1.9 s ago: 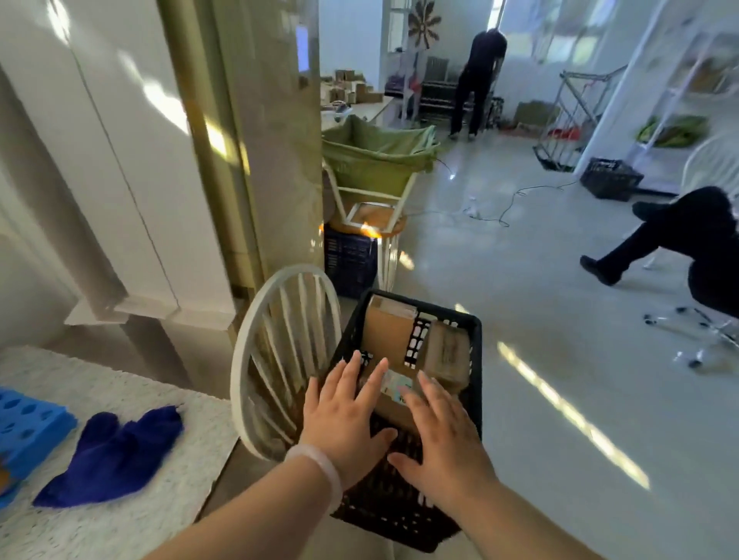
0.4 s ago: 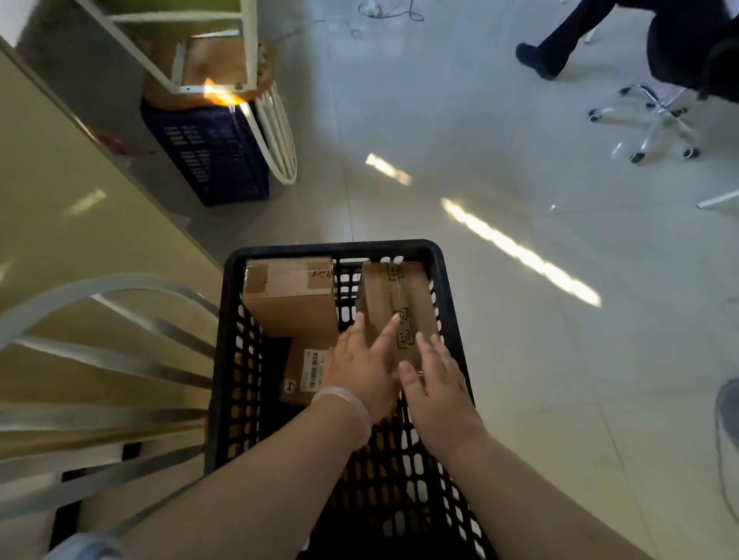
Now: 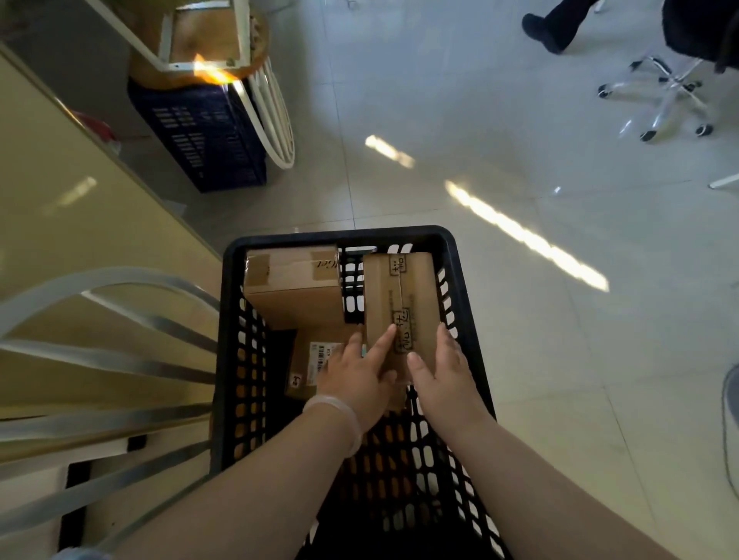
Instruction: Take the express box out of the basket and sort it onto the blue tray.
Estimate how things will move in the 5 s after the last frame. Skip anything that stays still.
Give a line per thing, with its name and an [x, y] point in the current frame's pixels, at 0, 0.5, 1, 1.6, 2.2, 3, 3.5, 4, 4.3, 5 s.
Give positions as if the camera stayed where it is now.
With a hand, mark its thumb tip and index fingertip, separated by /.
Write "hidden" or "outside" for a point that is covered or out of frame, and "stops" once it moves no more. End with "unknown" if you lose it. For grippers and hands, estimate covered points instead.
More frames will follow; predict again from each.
cardboard box with blue 破损 note and printed tape: [401, 309] [386, 315] [400, 334] [468, 391] [481, 462] outside hidden hidden hidden hidden
left hand: [393, 368]/[391, 320] [432, 380]/[369, 310] [409, 430]/[326, 348] outside/[437, 436] outside/[515, 426] unknown
right hand: [409, 349]/[440, 316] [427, 348]/[418, 332] [471, 381]/[497, 294] [611, 447]/outside [612, 514]/[561, 411] unknown

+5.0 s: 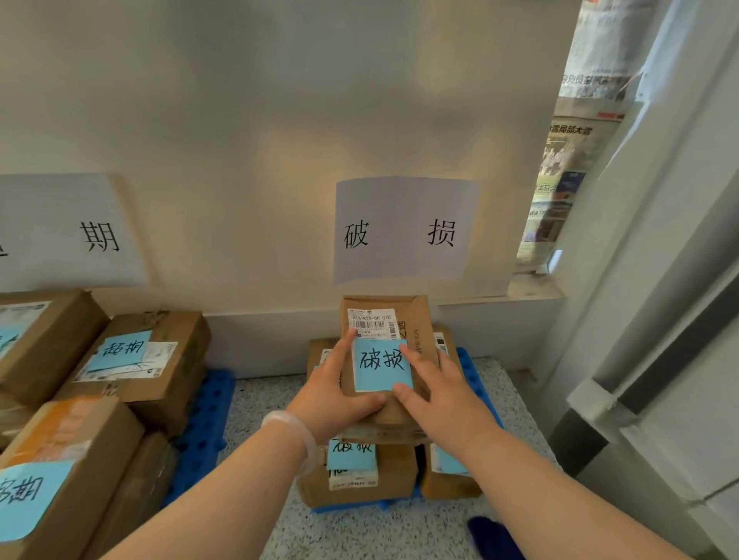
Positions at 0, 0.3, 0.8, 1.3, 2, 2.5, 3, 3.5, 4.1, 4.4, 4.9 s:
cardboard box with blue 破损 note and printed tape: [387, 364] [351, 364] [308, 367] [318, 353] [320, 356] [325, 357] [325, 356] [320, 356] [320, 356] [320, 356] hidden
left hand: [386, 395]/[352, 324] [350, 392]/[317, 328] [302, 391]/[271, 330] [309, 367]/[285, 319] [310, 370]/[286, 323] [322, 371]/[295, 330] [326, 368]/[303, 331] [325, 373]/[303, 329] [436, 487]/[437, 398] outside outside
right hand: [393, 381]/[401, 340] [358, 383]/[364, 339] [312, 382]/[319, 344] [318, 362]/[327, 331] [319, 364]/[328, 334] [325, 362]/[335, 333] [326, 361]/[335, 332] [320, 384]/[332, 340] [398, 503]/[436, 421] outside outside

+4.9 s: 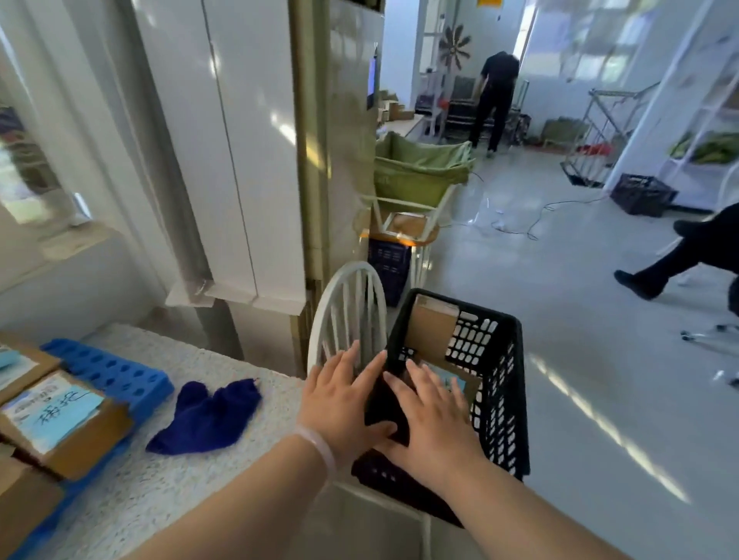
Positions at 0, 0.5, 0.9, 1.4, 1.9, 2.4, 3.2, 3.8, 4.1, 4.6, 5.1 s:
cardboard box with blue 超期 note: [446, 380] [446, 380] [446, 380] [446, 380] [439, 378] [432, 395] [446, 387] [456, 316] [374, 305] outside hidden
left hand: [398, 416]/[385, 342] [485, 379]/[467, 326] [467, 371]/[451, 330] [449, 371]/[440, 343] [448, 400]/[428, 377] [440, 410]/[420, 375] [447, 409]/[436, 356] [474, 354]/[436, 287] [395, 357]/[342, 282] outside unknown
right hand: [373, 429]/[387, 362] [489, 381]/[500, 333] [478, 379]/[489, 343] [453, 383]/[469, 361] [444, 385]/[455, 363] [443, 400]/[457, 380] [449, 405]/[464, 368] [462, 341]/[477, 285] [388, 338]/[396, 267] outside unknown

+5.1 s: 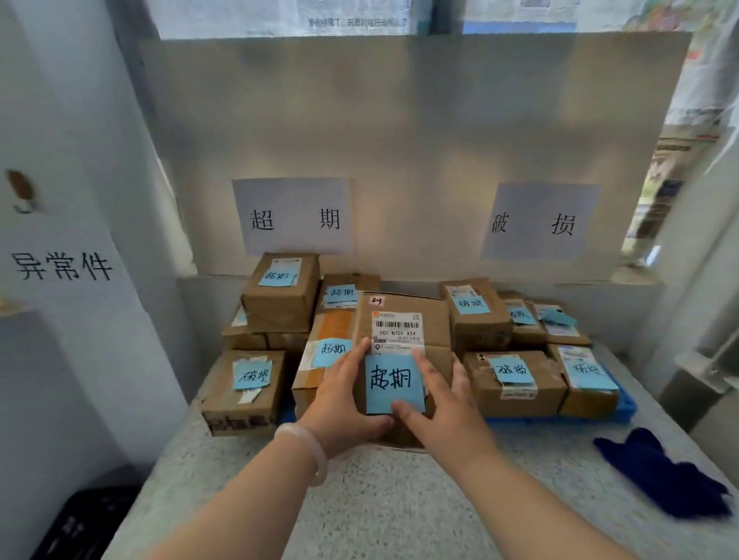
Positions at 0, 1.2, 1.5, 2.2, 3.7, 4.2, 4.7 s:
cardboard box with blue 超期 note: [401, 364] [352, 277] [350, 275] [347, 274] hidden hidden hidden
left hand: [396, 417]/[369, 336] [354, 282]/[329, 258] [352, 279]/[329, 258] [348, 284]/[329, 260] outside outside outside
right hand: [392, 400]/[417, 345] [354, 277]/[365, 259] [352, 276]/[362, 257] [349, 281]/[358, 262] outside outside outside

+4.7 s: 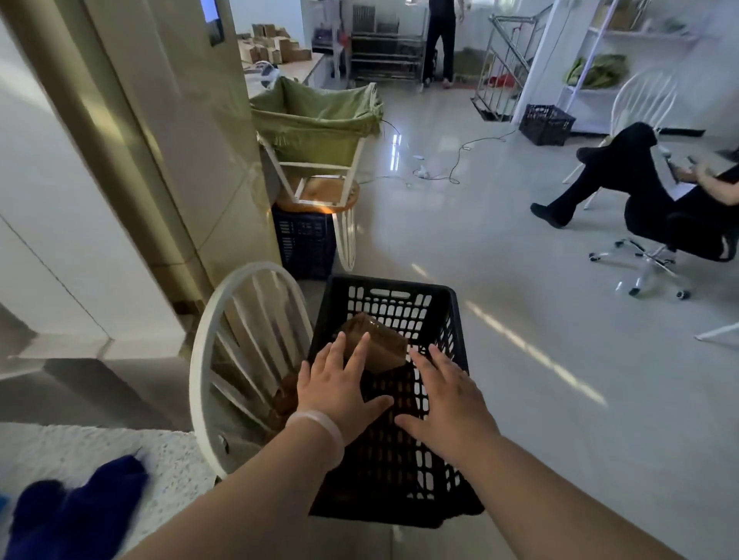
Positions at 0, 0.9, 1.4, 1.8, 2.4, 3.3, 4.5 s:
small cardboard box with blue 破损 note and clear tape: [374, 343] [376, 336] [379, 345] [382, 326] [378, 309] [210, 397] hidden
left hand: [392, 390]/[364, 325] [382, 327]/[356, 302] [376, 324]/[353, 319] [369, 309]/[348, 302] [373, 303]/[301, 266] [242, 448]/[95, 398] unknown
right hand: [393, 413]/[412, 343] [389, 324]/[397, 315] [394, 328]/[398, 336] [396, 318]/[410, 311] [403, 305]/[433, 291] [260, 399]/[249, 307] unknown

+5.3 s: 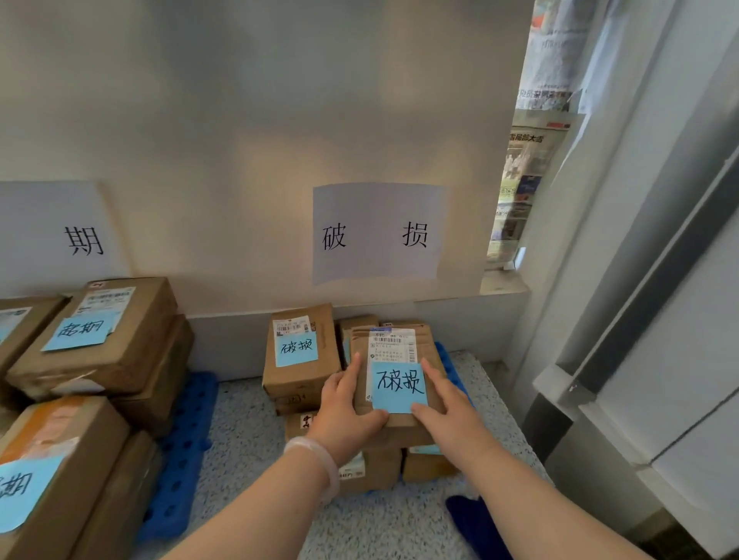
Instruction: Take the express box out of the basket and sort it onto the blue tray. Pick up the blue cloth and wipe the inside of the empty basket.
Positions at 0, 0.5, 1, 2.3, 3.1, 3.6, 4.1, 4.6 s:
small cardboard box with blue 破损 note and clear tape: [395, 379] [419, 335] [415, 335] stops
left hand: [387, 408]/[357, 349] [417, 350]/[391, 311] [412, 339]/[389, 308] [450, 452]/[430, 382] outside unknown
right hand: [413, 400]/[422, 353] [435, 345]/[440, 312] [429, 339]/[433, 310] [433, 478]/[469, 401] outside unknown

